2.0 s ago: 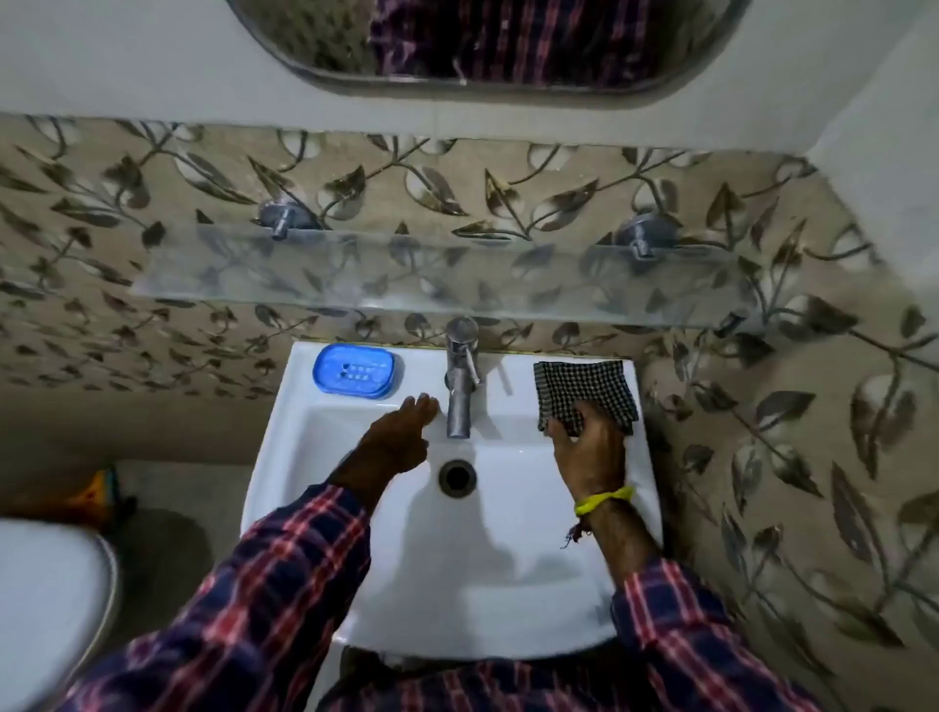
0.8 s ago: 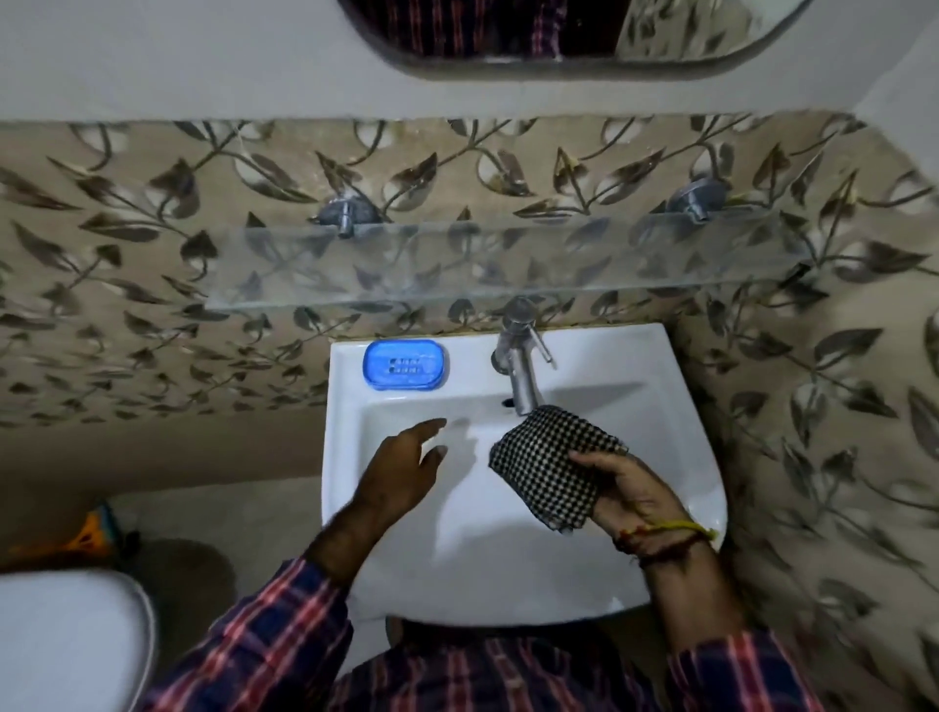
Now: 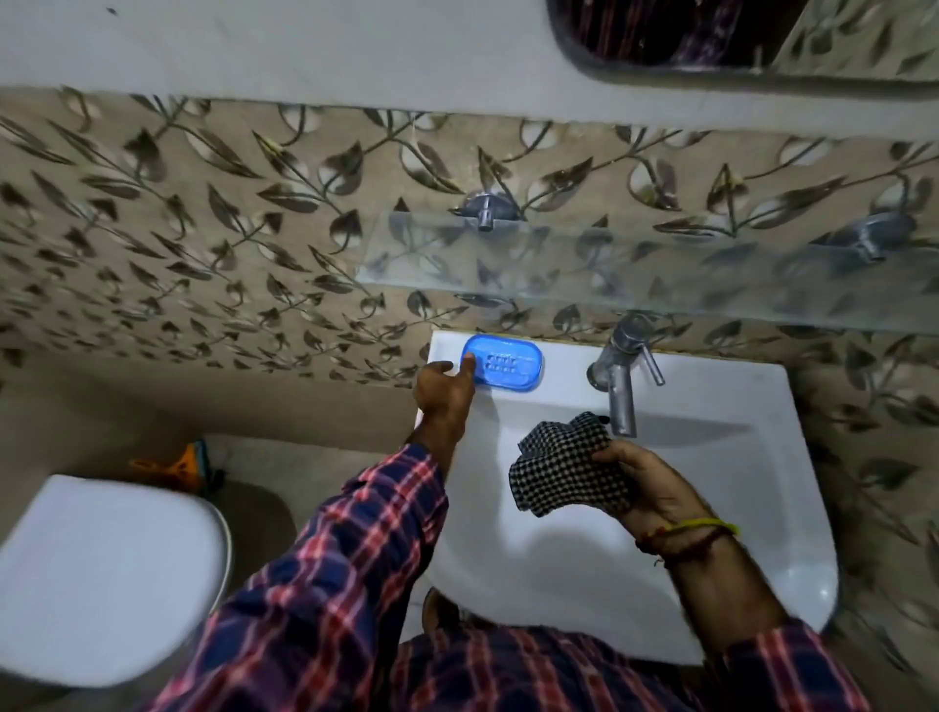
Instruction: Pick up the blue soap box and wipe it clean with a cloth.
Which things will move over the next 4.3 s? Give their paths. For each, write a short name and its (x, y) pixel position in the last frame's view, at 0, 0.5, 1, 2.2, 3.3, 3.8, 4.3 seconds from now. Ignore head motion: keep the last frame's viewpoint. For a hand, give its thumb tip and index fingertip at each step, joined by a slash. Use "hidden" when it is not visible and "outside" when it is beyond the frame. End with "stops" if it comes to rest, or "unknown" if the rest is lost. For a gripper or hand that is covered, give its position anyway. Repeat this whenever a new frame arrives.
blue plastic soap box: (502, 363) (502, 363) (496, 361) (531, 430) (581, 435) (607, 452) (598, 433)
black and white checkered cloth: (566, 467) (580, 450) (604, 434) (651, 494) (681, 478) (682, 482) (662, 497)
left hand: (472, 355)/(456, 371) (469, 358)/(467, 366) (456, 365)/(453, 371) (510, 392)/(531, 389) (571, 386)/(611, 394) (620, 398)/(635, 389) (599, 387)/(629, 376)
right hand: (589, 457)/(568, 440) (583, 418)/(578, 419) (617, 416)/(607, 402) (624, 440)/(635, 435) (649, 412)/(655, 414) (648, 405)/(647, 405) (626, 419)/(621, 409)

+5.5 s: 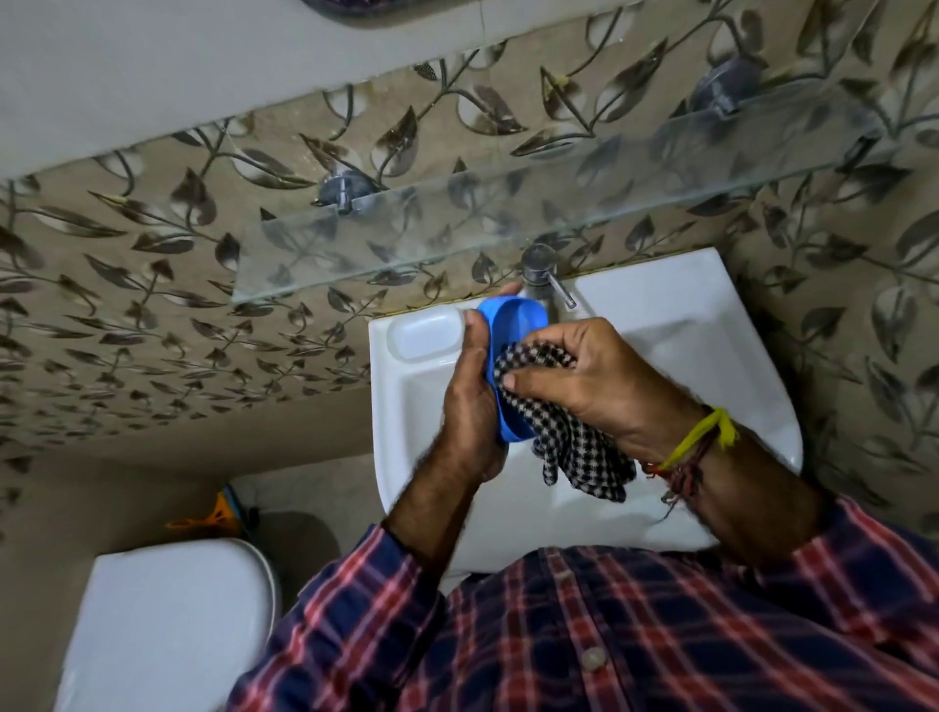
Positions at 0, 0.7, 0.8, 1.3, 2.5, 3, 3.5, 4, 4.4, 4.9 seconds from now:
blue plastic soap box: (512, 364) (492, 360) (491, 359) (504, 352) (486, 365) (487, 359) (483, 384) (478, 364) (471, 361) (479, 346)
black and white checkered cloth: (562, 424) (546, 445) (545, 443) (581, 412) (546, 416) (538, 408) (542, 426) (537, 448) (532, 452) (551, 430)
left hand: (478, 310)/(527, 297) (450, 292)/(512, 302) (446, 288)/(517, 314) (525, 368)/(502, 284) (478, 337)/(470, 272) (487, 320)/(487, 276) (456, 334)/(500, 282) (435, 298)/(497, 270) (418, 280)/(486, 275) (434, 322)/(421, 266)
right hand: (506, 376)/(504, 375) (483, 420)/(486, 412) (486, 402)/(491, 402) (517, 339)/(502, 350) (492, 360)/(486, 348) (489, 345)/(482, 329) (482, 377)/(472, 357) (480, 410)/(472, 407) (479, 415)/(470, 406) (484, 374)/(492, 380)

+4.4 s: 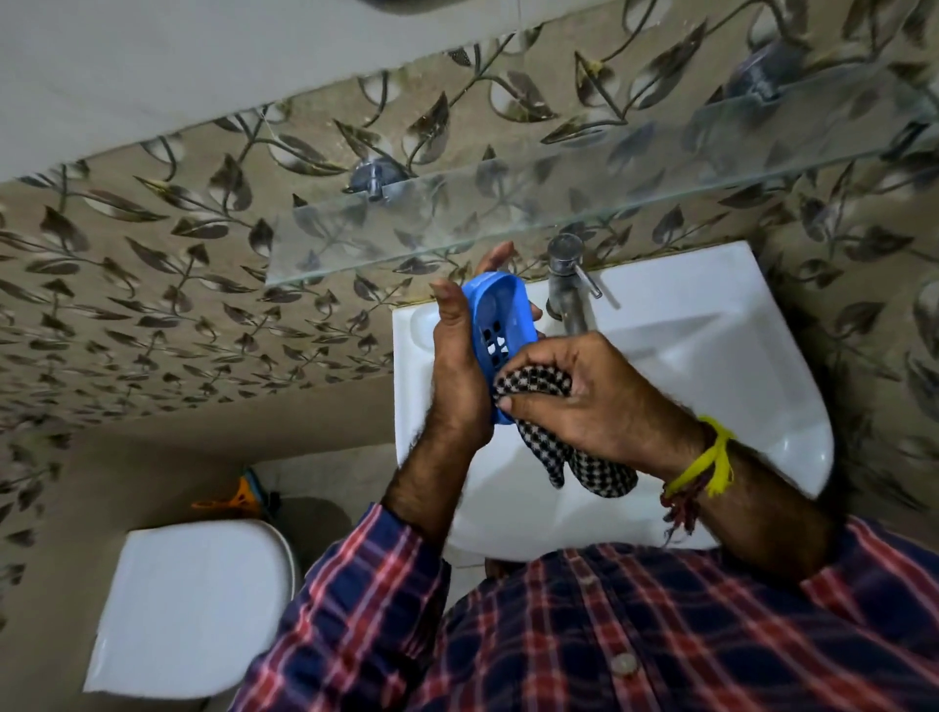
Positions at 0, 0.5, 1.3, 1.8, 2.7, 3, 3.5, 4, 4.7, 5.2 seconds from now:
blue plastic soap box: (499, 345) (507, 330) (491, 330) (489, 319) (521, 403) (512, 419) (505, 412) (495, 398) (499, 403) (500, 393)
black and white checkered cloth: (558, 436) (577, 415) (564, 409) (541, 390) (517, 352) (508, 389) (505, 417) (516, 457) (516, 409) (520, 377)
left hand: (450, 262)/(514, 260) (464, 304)/(451, 251) (492, 331)/(488, 269) (466, 302)/(513, 277) (440, 335)/(549, 335) (432, 346)/(539, 343) (426, 349)/(534, 338) (419, 330)/(522, 328) (421, 330)/(524, 332) (417, 327)/(517, 321)
right hand: (505, 398)/(496, 389) (512, 357)/(519, 364) (521, 334)/(496, 337) (495, 351)/(488, 333) (502, 352)/(510, 342) (503, 390)/(482, 382) (499, 421)/(483, 416) (522, 461)/(493, 464) (533, 414)/(508, 411) (524, 378)/(517, 370)

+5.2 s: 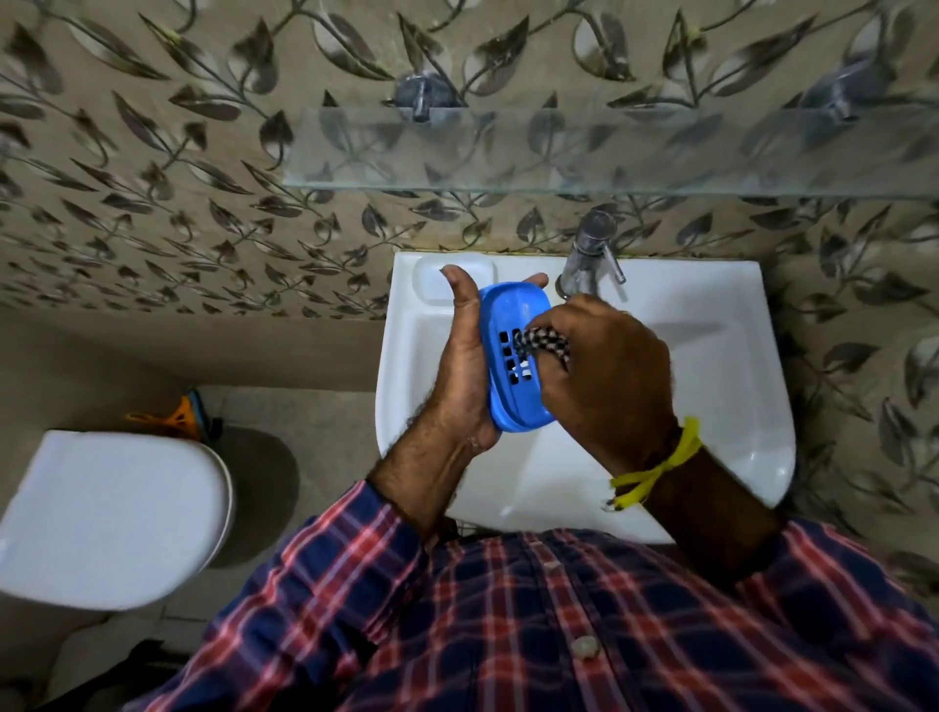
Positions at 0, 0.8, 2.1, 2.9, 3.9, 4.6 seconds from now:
blue plastic soap box: (516, 357) (531, 358) (502, 345) (494, 353) (535, 367) (504, 365)
black and white checkered cloth: (544, 344) (546, 303) (518, 357) (533, 365) (593, 348) (516, 351)
left hand: (448, 269)/(546, 288) (467, 271)/(566, 300) (457, 253)/(541, 284) (461, 265)/(523, 292) (544, 354)/(538, 335) (511, 348)/(507, 337)
right hand: (549, 346)/(542, 336) (545, 311)/(543, 299) (538, 350)/(522, 350) (538, 363)/(512, 364) (574, 331)/(565, 305) (549, 344)/(508, 318)

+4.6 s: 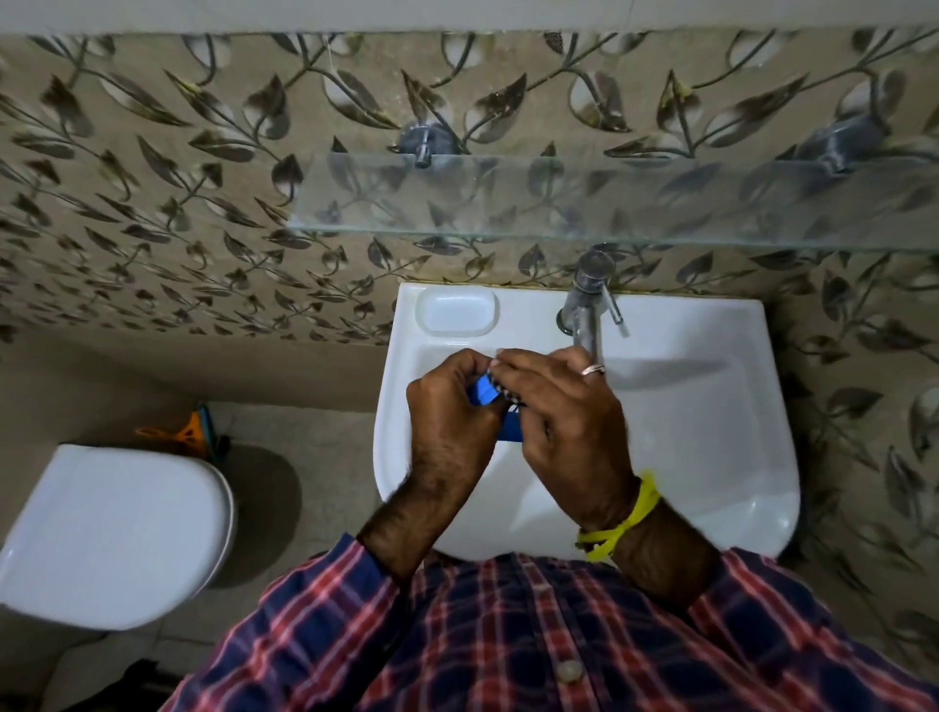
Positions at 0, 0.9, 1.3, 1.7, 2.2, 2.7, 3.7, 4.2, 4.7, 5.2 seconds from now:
blue plastic soap box: (497, 405) (470, 409) (472, 415) (482, 412) (473, 409) (482, 412) (492, 414) (475, 397) (487, 399) (464, 360)
black and white checkered cloth: (508, 393) (516, 402) (517, 398) (513, 406) (512, 404) (504, 379) (526, 400) (517, 393) (512, 349) (527, 440)
left hand: (505, 387)/(500, 378) (471, 393)/(452, 387) (468, 405)/(447, 393) (491, 406)/(465, 430) (488, 397)/(473, 409) (491, 395)/(484, 377) (492, 393)/(489, 386) (476, 379)/(471, 375) (496, 367)/(473, 390) (457, 328)/(460, 340)
right hand: (540, 388)/(502, 360) (533, 402)/(504, 362) (547, 393)/(514, 360) (546, 398)/(513, 359) (524, 396)/(506, 351) (543, 364)/(501, 332) (546, 397)/(515, 352) (537, 387)/(515, 344) (539, 352)/(508, 316) (512, 379)/(511, 364)

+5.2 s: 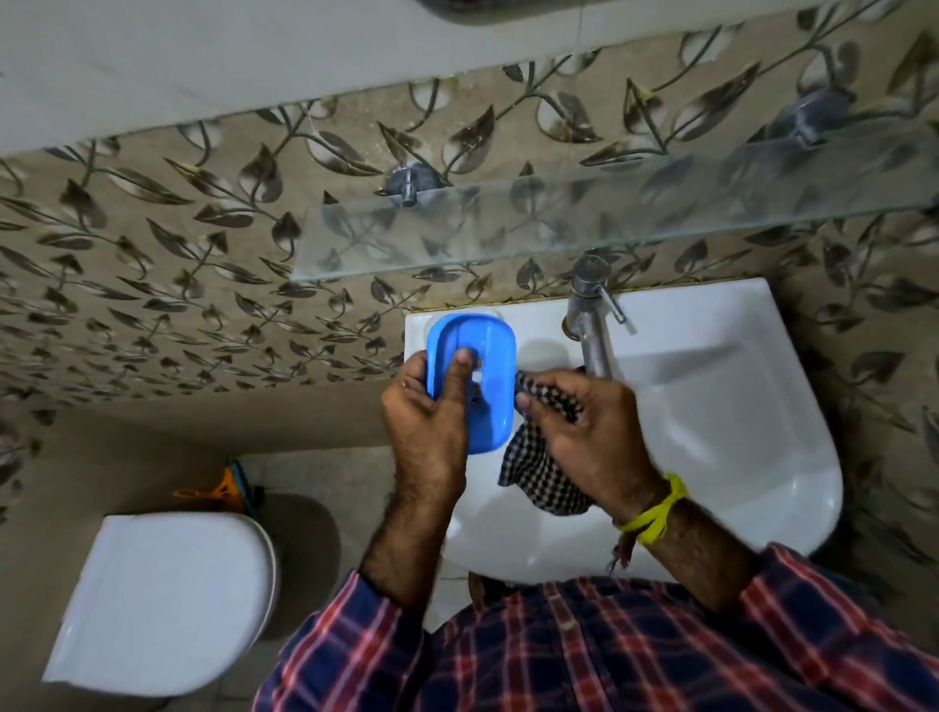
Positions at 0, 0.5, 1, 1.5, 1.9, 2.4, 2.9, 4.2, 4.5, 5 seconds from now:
blue plastic soap box: (474, 382) (493, 396) (495, 397) (511, 401) (517, 419) (507, 417) (543, 424) (517, 422) (502, 407) (503, 433)
black and white checkered cloth: (547, 451) (523, 412) (499, 374) (551, 367) (534, 427) (592, 465) (586, 449) (581, 389) (511, 364) (525, 394)
left hand: (462, 352)/(467, 363) (462, 350)/(492, 366) (459, 350)/(489, 382) (469, 360)/(504, 382) (471, 375)/(503, 399) (452, 372)/(484, 377) (580, 396)/(539, 364) (534, 401)/(513, 340) (514, 410)/(503, 356) (522, 416)/(527, 396)
right hand: (523, 394)/(520, 378) (522, 369)/(509, 349) (526, 374)/(498, 372) (557, 370)/(534, 347) (565, 408)/(524, 415) (560, 416)/(537, 423) (561, 387)/(556, 379) (565, 348)/(562, 321) (557, 376)/(507, 360) (538, 373)/(490, 365)

